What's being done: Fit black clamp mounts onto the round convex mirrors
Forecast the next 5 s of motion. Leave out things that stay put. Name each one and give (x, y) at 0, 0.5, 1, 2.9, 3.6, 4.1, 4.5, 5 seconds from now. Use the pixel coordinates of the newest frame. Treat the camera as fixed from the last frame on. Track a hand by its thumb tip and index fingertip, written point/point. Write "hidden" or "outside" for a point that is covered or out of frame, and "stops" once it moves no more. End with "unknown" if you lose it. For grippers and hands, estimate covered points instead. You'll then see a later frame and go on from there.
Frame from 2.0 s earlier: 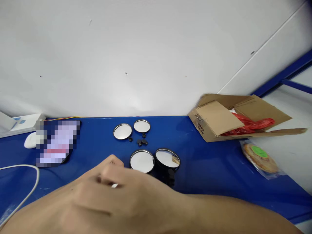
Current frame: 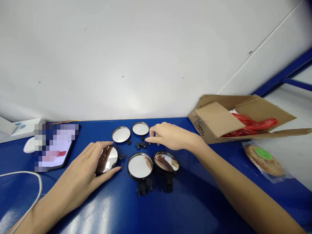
round convex mirror: (107, 159) (108, 156) (110, 155) (110, 147) (115, 146) (119, 144) stops
round convex mirror: (121, 135) (121, 135) (122, 132) (131, 128) stops
round convex mirror: (140, 129) (140, 129) (143, 127) (148, 124) (149, 125) stops
left hand: (119, 166)/(114, 147) (118, 164)/(115, 143) (116, 163)/(122, 141) (113, 157)/(113, 138) (119, 154)/(116, 135) (122, 151)/(120, 133) stops
right hand: (147, 140)/(155, 144) (145, 128)/(142, 132) (146, 133)/(141, 137) (161, 132)/(145, 129) (158, 135)/(147, 132) (159, 137)/(147, 133) (157, 135)/(147, 133) (157, 134)/(148, 134)

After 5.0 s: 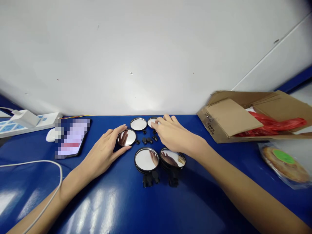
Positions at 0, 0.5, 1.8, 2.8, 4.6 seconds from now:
round convex mirror: (147, 159) (147, 159) (147, 159) (147, 159) (122, 174)
left hand: (130, 146)/(128, 126) (129, 144)/(125, 124) (130, 144)/(125, 125) (131, 154)/(140, 139) (121, 169)/(138, 161)

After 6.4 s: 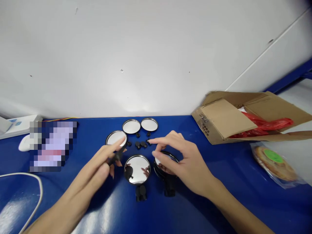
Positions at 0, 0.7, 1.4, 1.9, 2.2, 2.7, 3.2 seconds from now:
round convex mirror: hidden (136, 163) (150, 123) stops
round convex mirror: (137, 170) (137, 170) (137, 170) (137, 170) (137, 170) (137, 169) (130, 178)
black clamp mount: (141, 193) (141, 193) (141, 193) (141, 193) (141, 193) (141, 193) (139, 202)
right hand: (155, 152)/(149, 146) (157, 165)/(150, 166) (153, 127)/(150, 130) (151, 132)/(150, 132) (152, 134)/(151, 134) (156, 157)/(155, 161) (159, 167)/(157, 165)

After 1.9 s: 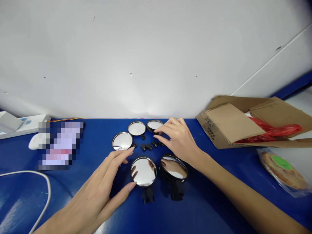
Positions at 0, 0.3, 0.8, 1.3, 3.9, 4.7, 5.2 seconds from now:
round convex mirror: (144, 172) (144, 172) (145, 171) (139, 179) (126, 187) (118, 181) (121, 180)
black clamp mount: (148, 194) (148, 194) (148, 194) (146, 205) hidden (167, 147) (167, 147)
left hand: (127, 181)/(132, 151) (129, 182)/(134, 154) (135, 193)/(155, 177) (132, 195)/(152, 180) (129, 199)/(145, 183) (123, 181)/(131, 160) (125, 182)/(134, 161)
right hand: (156, 134)/(155, 134) (158, 136)/(157, 136) (164, 159)/(163, 163) (168, 169)/(165, 167) (176, 194)/(170, 187) (167, 151)/(164, 148) (168, 149)/(166, 147)

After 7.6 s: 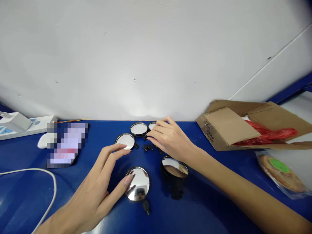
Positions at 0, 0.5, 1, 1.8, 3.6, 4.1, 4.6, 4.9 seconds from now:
round convex mirror: (136, 184) (136, 184) (136, 186) (135, 194) (128, 208) (116, 167) (119, 149) (124, 143)
black clamp mount: (146, 207) (146, 207) (151, 200) hidden (178, 184) (174, 146) (171, 149) (171, 152)
left hand: (125, 173)/(131, 153) (130, 205)/(150, 171) (132, 200)/(143, 169) (137, 200)/(145, 173) (126, 200)/(146, 181) (128, 165)/(125, 148) (132, 149)/(124, 134) (137, 147)/(126, 126)
right hand: (150, 135)/(150, 138) (171, 150)/(168, 152) (160, 190)/(159, 182) (144, 202)/(150, 192) (170, 184)/(165, 184) (169, 147)/(171, 145) (171, 144)/(170, 146) (171, 145)/(169, 147)

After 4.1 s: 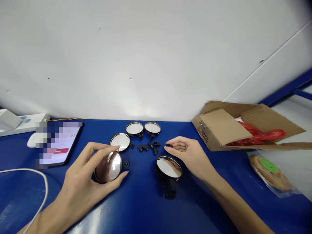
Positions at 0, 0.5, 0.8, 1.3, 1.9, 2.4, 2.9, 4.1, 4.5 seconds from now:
round convex mirror: (108, 167) (112, 149) (119, 143) (121, 141) stops
round convex mirror: (169, 166) (169, 166) (169, 166) (169, 166) (169, 166) (170, 167) (169, 167) (134, 212) (127, 193)
black clamp mount: (169, 146) (166, 149) (166, 152) (166, 150) stops
left hand: (122, 165)/(119, 148) (127, 149)/(118, 133) (132, 147)/(121, 125) (133, 150)/(124, 124) (130, 150)/(122, 121) (128, 168)/(128, 141) (123, 175)/(130, 152) (130, 202)/(139, 177) (116, 192)/(142, 179)
right hand: (164, 147)/(166, 145) (166, 144)/(165, 146) (166, 145)/(164, 147) (167, 145)/(164, 148) (167, 146)/(165, 149) (169, 206)/(166, 162) (167, 194)/(165, 166) (141, 221)/(139, 212) (147, 200)/(153, 202)

